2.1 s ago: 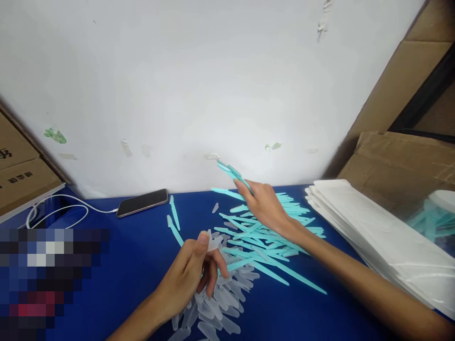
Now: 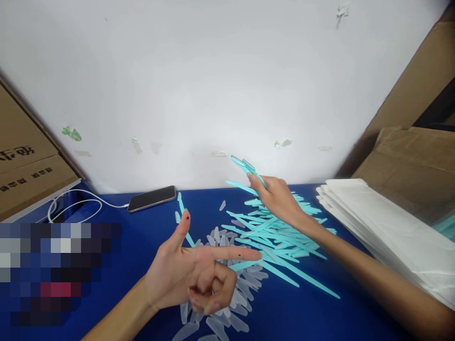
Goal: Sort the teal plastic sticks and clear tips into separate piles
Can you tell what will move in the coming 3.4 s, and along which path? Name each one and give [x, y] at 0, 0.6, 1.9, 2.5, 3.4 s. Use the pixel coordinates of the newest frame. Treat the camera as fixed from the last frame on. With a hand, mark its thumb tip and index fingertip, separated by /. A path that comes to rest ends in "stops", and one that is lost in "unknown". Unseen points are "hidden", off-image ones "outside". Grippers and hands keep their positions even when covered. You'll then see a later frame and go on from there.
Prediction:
bunch of teal plastic sticks: [252, 174] [252, 175] [265, 191] [281, 198] [281, 198]
left hand: [197, 214]/[260, 262] [198, 213]/[262, 274] [179, 208]/[213, 231] [180, 205]/[209, 227] [185, 206]/[212, 230]
right hand: [250, 176]/[259, 195] [249, 177]/[260, 195] [266, 193]/[266, 206] [290, 215]/[282, 202] [276, 247]/[272, 242]

